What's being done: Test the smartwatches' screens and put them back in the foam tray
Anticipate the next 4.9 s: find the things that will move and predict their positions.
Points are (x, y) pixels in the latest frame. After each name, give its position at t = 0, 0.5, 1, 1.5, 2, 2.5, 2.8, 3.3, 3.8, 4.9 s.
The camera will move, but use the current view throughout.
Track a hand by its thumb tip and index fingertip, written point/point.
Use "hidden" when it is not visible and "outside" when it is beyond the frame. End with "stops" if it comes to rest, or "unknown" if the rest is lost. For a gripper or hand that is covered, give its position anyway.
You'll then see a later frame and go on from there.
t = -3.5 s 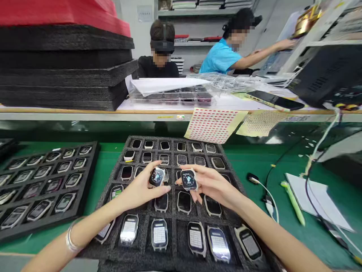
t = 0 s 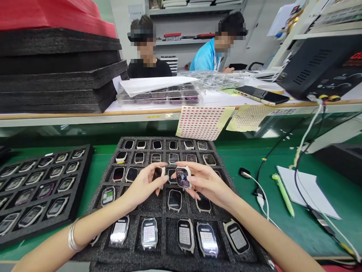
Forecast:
silver smartwatch: (183, 177) (180, 179) (179, 184) (180, 184) (180, 183) (181, 181) (179, 180) (182, 178) (183, 180) hidden
silver smartwatch: (158, 175) (158, 179) (158, 184) (156, 183) (155, 183) (153, 181) (156, 179) (158, 178) (159, 179) (160, 190)
left hand: (168, 174)/(168, 164) (165, 183)/(167, 165) (165, 188)/(169, 175) (164, 187)/(167, 175) (162, 187)/(168, 172) (161, 184)/(166, 169) (166, 186)/(165, 165) (160, 180)/(164, 168) (162, 185)/(165, 171) (166, 199)/(167, 181)
right hand: (188, 178)/(176, 162) (184, 181)/(173, 166) (182, 188)/(172, 176) (182, 186)/(173, 175) (182, 185)/(172, 173) (184, 182)/(174, 169) (183, 179)/(173, 163) (183, 176)/(174, 162) (182, 177)/(175, 164) (204, 206)/(201, 202)

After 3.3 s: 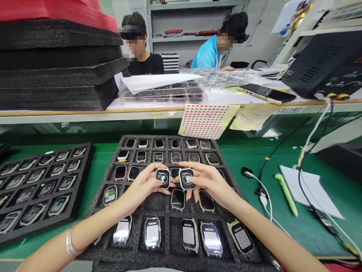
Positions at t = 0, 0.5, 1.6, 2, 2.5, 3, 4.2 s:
silver smartwatch: (162, 178) (164, 180) (163, 189) (158, 187) stops
silver smartwatch: (206, 201) (206, 201) (206, 204) (200, 190) (180, 175) (182, 183) (184, 187)
left hand: (164, 180)/(167, 168) (166, 185)/(169, 170) (170, 199)/(171, 180) (166, 192)/(167, 177) stops
right hand: (188, 176)/(178, 162) (187, 177)/(179, 163) (209, 206)/(205, 202) (198, 190)/(198, 188) (185, 177)/(175, 159) (187, 186)/(174, 167) (188, 189)/(175, 172)

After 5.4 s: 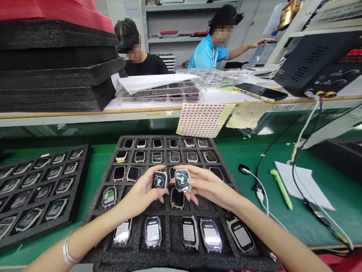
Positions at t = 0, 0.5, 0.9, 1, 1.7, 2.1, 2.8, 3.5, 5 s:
silver smartwatch: (159, 181) (162, 183) (162, 183) (161, 182) (157, 187) (154, 182) (153, 183) (155, 187) (152, 183)
silver smartwatch: (182, 180) (185, 181) (184, 183) (184, 182) (195, 193) (201, 200) stops
silver smartwatch: (177, 198) (177, 198) (177, 198) (177, 198) (175, 199) (177, 176) (174, 178) (174, 183) (176, 185)
left hand: (166, 189)/(166, 167) (162, 186)/(168, 170) (164, 186)/(169, 170) (164, 186)/(168, 170) (164, 191)/(168, 176) (163, 186)/(159, 164) (162, 186)/(162, 172) (161, 190)/(164, 181) (160, 185)/(161, 178)
right hand: (187, 181)/(175, 168) (186, 177)/(176, 165) (183, 186)/(175, 168) (183, 197)/(176, 167) (175, 202)/(175, 195) (169, 180)/(169, 178) (179, 179)/(167, 164) (176, 185)/(165, 170) (179, 187)/(167, 173)

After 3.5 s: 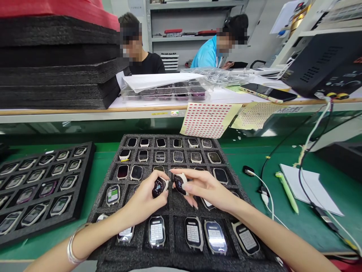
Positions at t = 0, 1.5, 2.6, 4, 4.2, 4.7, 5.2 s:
silver smartwatch: (159, 187) (157, 183) (164, 181) (160, 184) (160, 183) (156, 181) (157, 181)
silver smartwatch: (180, 184) (182, 186) (187, 181) (181, 199) stops
silver smartwatch: (221, 175) (221, 175) (221, 175) (218, 172) (213, 158) (179, 175) (182, 176)
left hand: (166, 190)/(169, 181) (164, 185)/(166, 178) (165, 184)/(169, 169) (166, 189)/(168, 172) (167, 187)/(169, 168) (164, 184)/(165, 166) (163, 186)/(167, 170)
right hand: (182, 185)/(170, 171) (185, 188)/(172, 173) (185, 177)/(176, 164) (212, 172)/(211, 172) (207, 155)/(200, 148) (185, 176)/(173, 162) (189, 176)/(175, 165)

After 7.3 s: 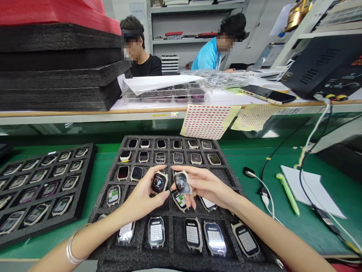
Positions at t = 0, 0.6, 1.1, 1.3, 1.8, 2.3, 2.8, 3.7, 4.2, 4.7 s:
silver smartwatch: (159, 182) (163, 182) (164, 183) (164, 182) (164, 186) (163, 188) (156, 228) stops
silver smartwatch: (182, 182) (185, 178) (184, 180) (186, 181) (217, 173) hidden hidden hidden (228, 188) (228, 188)
silver smartwatch: (199, 176) (199, 176) (199, 176) (199, 176) (199, 176) (199, 176) (200, 177) (202, 180) (191, 155) (183, 165)
silver smartwatch: (178, 176) (178, 176) (178, 176) (178, 176) (178, 176) (178, 176) (178, 176) (178, 176) (188, 189) (153, 166)
left hand: (167, 190)/(166, 167) (164, 184)/(168, 168) (165, 185)/(169, 171) (167, 185)/(169, 170) (170, 185)/(171, 176) (172, 203)/(170, 175) (114, 183)/(106, 173) (169, 195)/(166, 190) (198, 198)/(181, 194) (158, 159)/(163, 160)
right hand: (188, 181)/(172, 168) (186, 179)/(176, 163) (182, 185)/(175, 167) (185, 194)/(178, 168) (217, 180)/(212, 163) (195, 180)/(191, 174) (196, 176)/(193, 170) (197, 182)/(195, 180) (192, 157)/(186, 140) (187, 165)/(178, 151)

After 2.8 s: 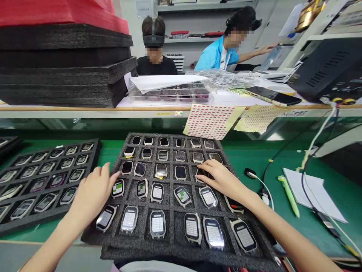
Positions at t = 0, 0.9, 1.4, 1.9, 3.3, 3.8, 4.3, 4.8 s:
silver smartwatch: (201, 175) (203, 175) (195, 151) (189, 160) hidden hidden hidden (187, 177)
silver smartwatch: (180, 173) (180, 173) (190, 185) (158, 162) (164, 167) (165, 168) (161, 174) (164, 176)
left hand: (119, 177)/(112, 168) (171, 190)/(168, 185) (199, 194)/(183, 190) (163, 154)/(166, 156) (171, 182)/(170, 160) (172, 184)/(171, 163) (169, 182)/(169, 165) (173, 182)/(171, 167)
right hand: (197, 174)/(195, 168) (199, 178)/(197, 176) (195, 154)/(190, 138) (190, 162)/(181, 148) unknown

